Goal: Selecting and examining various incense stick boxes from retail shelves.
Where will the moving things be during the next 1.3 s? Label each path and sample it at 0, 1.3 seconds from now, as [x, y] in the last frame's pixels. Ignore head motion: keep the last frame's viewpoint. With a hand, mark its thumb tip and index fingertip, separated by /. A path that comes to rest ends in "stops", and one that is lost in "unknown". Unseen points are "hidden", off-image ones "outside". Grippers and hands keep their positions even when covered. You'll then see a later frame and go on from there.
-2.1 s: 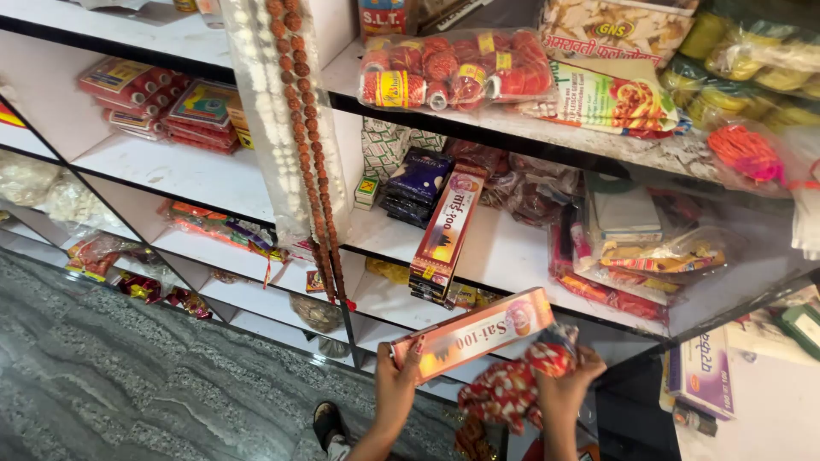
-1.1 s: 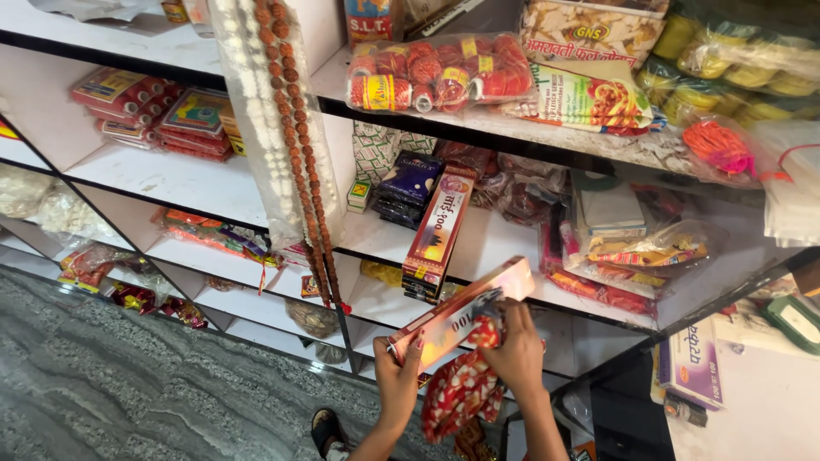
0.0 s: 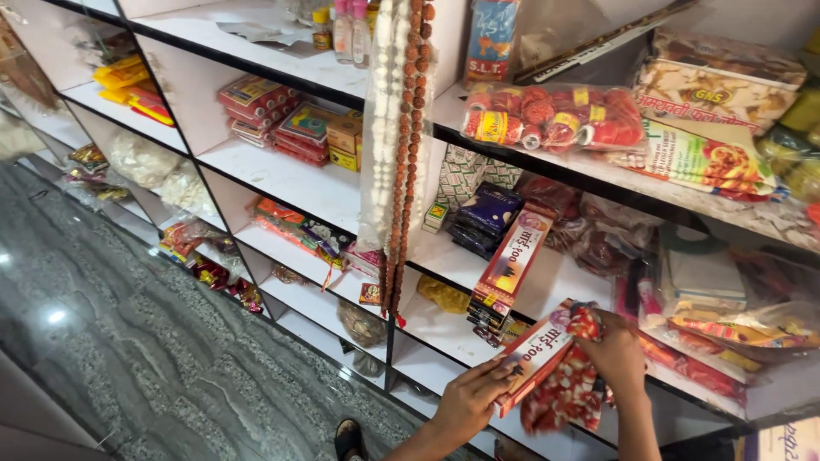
red and white patterned cloth: [568, 382] [577, 345]
right hand: [573, 338]/[591, 311] [558, 316]/[576, 292]

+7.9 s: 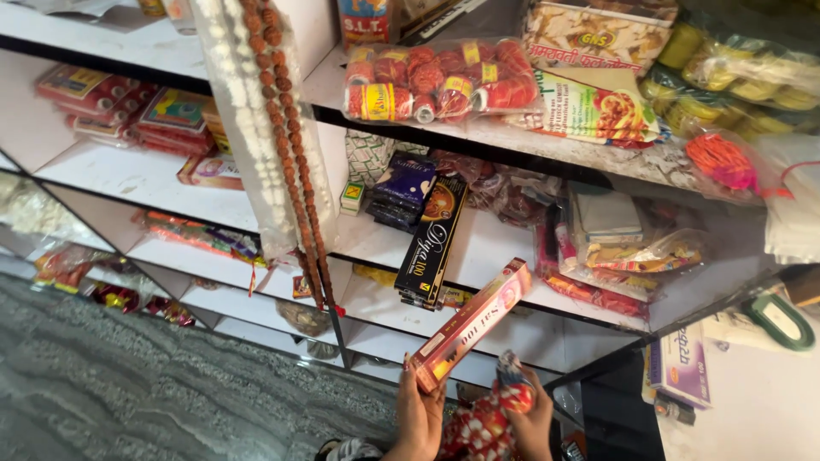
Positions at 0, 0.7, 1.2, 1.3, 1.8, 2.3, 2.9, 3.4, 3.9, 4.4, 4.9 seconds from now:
red and white patterned cloth: [491, 416] [472, 394] [501, 347] [518, 323] [486, 369] [452, 381] [468, 379] [517, 330] [467, 384] [470, 367] [512, 330]
left hand: [405, 368]/[412, 354] [433, 380]/[424, 363] [431, 377]/[428, 360] [433, 376]/[429, 360] [430, 373]/[426, 357] [428, 377]/[426, 355] [429, 377]/[426, 362] [432, 371]/[411, 339] [438, 387]/[415, 340] stops
right hand: [502, 397]/[509, 361] [473, 372]/[489, 331] [507, 316]/[519, 292] [509, 304]/[525, 277] [491, 335]/[502, 306] [455, 368]/[453, 334] [459, 359]/[463, 324] [506, 314]/[515, 283] [460, 364]/[449, 327] [453, 354]/[448, 325] [490, 315]/[490, 283]

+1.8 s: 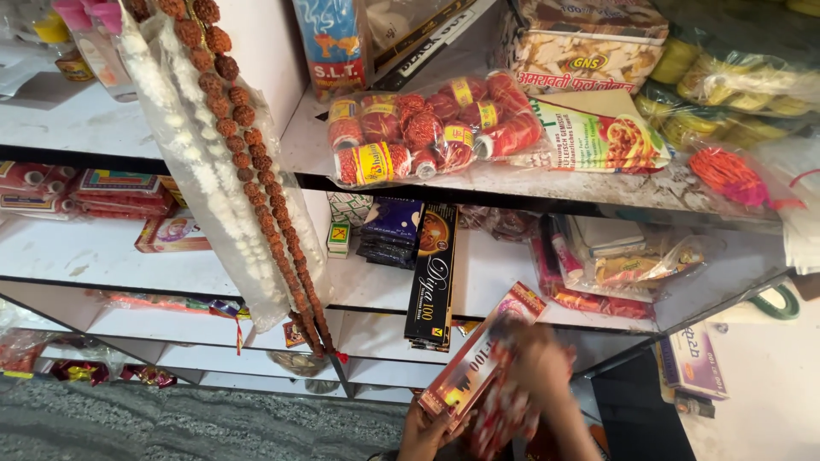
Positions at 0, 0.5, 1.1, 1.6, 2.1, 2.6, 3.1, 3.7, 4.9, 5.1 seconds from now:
red and white patterned cloth: [507, 397] [478, 422] [494, 415] [534, 353] [495, 422] [494, 402] [529, 354] [523, 366] [489, 409] [473, 427]
left hand: [449, 410]/[440, 391] [447, 413]/[440, 389] [447, 413]/[440, 395] [455, 413]/[424, 378] [462, 427]/[429, 380] [459, 428]/[426, 378] [462, 425]/[429, 379] [461, 428]/[427, 379] [431, 397]/[469, 413] [428, 393]/[458, 393]
right hand: [506, 359]/[511, 327] [478, 405]/[469, 369] [480, 395]/[477, 355] [519, 337]/[523, 304] [483, 401]/[464, 362] [473, 390]/[462, 360] [503, 341]/[497, 307] [513, 334]/[520, 305] [484, 400]/[475, 359] [467, 426]/[453, 380]

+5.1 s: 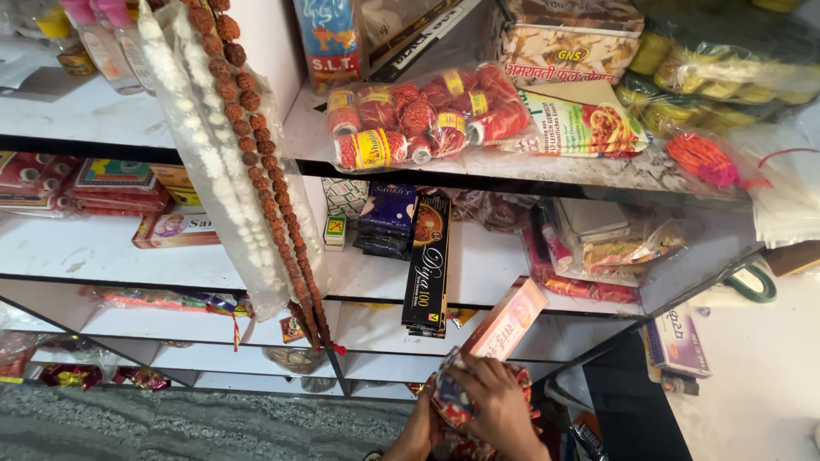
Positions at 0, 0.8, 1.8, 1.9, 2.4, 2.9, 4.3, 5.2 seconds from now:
red and white Sai-100 incense box: [488, 348] [479, 351] [480, 349] [482, 348] [483, 346] [484, 349] [484, 361] [477, 404]
red and white patterned cloth: [471, 410] [492, 401] [500, 391] [510, 378] [498, 389] [480, 415] [475, 421] [557, 419]
left hand: [426, 382]/[455, 381] [416, 376]/[448, 387] [445, 393]/[440, 380] [445, 393]/[440, 380] [444, 386]/[440, 380] [439, 388]/[427, 364] [435, 398]/[432, 386] [411, 428]/[414, 395]
right hand: [465, 409]/[450, 365] [476, 386]/[464, 353] [489, 353]/[489, 316] [502, 336]/[503, 302] [483, 364]/[488, 324] [484, 412]/[488, 372] [481, 414]/[488, 378] [572, 393]/[576, 381]

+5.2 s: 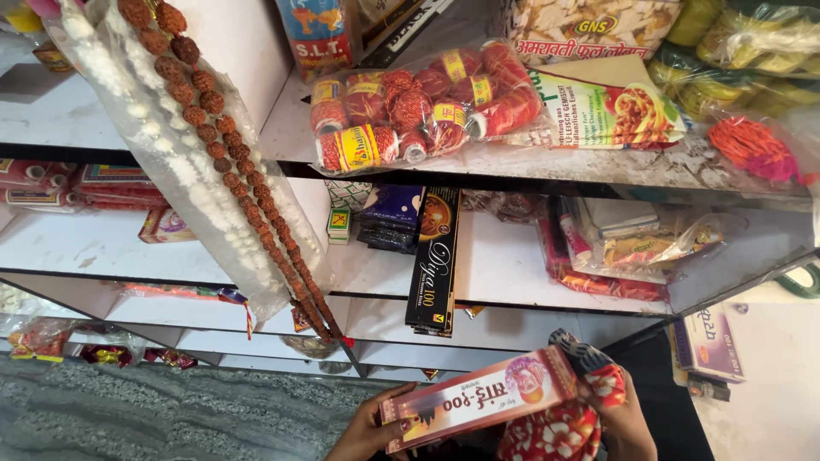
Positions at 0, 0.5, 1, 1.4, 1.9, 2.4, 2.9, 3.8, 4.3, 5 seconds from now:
red and white Sai-100 incense box: [479, 400] [500, 374] [525, 364] [444, 410] [443, 408] [453, 382] [478, 341] [478, 331] [474, 341] [472, 338]
red and white patterned cloth: [564, 416] [531, 405] [529, 418] [482, 426] [501, 414] [518, 414] [505, 379] [477, 402] [541, 335] [536, 324]
left hand: [409, 424]/[414, 389] [439, 417]/[436, 378] [447, 421]/[442, 368] [452, 438]/[440, 368] [435, 430]/[415, 392] [390, 389]/[372, 375] [423, 371]/[420, 362] [425, 372]/[421, 361] stops
right hand: [580, 390]/[585, 377] [564, 364]/[568, 353] [527, 391]/[535, 370] [477, 434]/[472, 393] [501, 412]/[498, 378] [556, 374]/[564, 373] [520, 373]/[530, 339] [467, 393]/[451, 356] [514, 326]/[531, 298] [522, 312]/[532, 286]

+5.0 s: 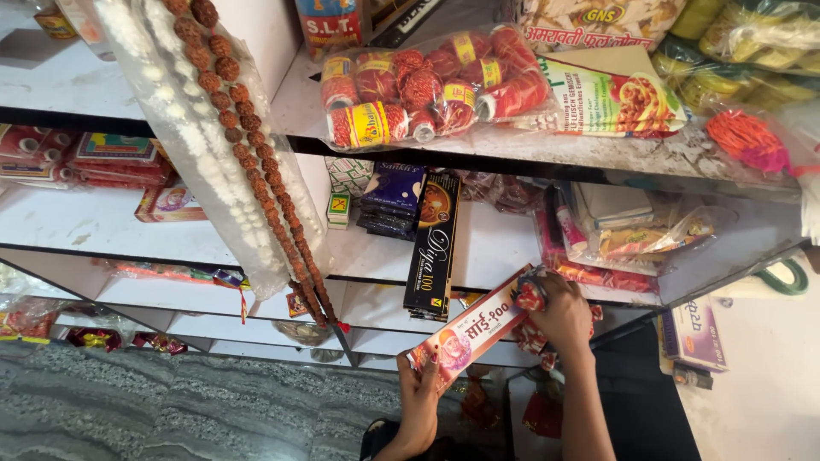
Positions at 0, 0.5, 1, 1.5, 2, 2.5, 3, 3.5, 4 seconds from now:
red and white Sai-100 incense box: [474, 330] [477, 329] [486, 317] [493, 322] [492, 321] [480, 306] [473, 320] [476, 307] [490, 311]
red and white patterned cloth: [538, 318] [488, 382] [494, 376] [530, 311] [501, 350] [474, 372] [491, 362] [469, 375] [504, 387]
left hand: [432, 360]/[424, 349] [430, 361]/[423, 349] [447, 368]/[446, 339] [452, 380]/[458, 353] [451, 377]/[457, 356] [450, 363]/[437, 334] [433, 354]/[424, 336] [442, 350]/[431, 330] [476, 373]/[483, 356]
right hand: [525, 306]/[535, 281] [488, 352]/[497, 319] [491, 380]/[500, 342] [516, 307]/[528, 277] [502, 321]/[512, 288] [469, 359]/[476, 323] [491, 331]/[507, 303] [466, 374]/[475, 337] [518, 374]/[527, 336]

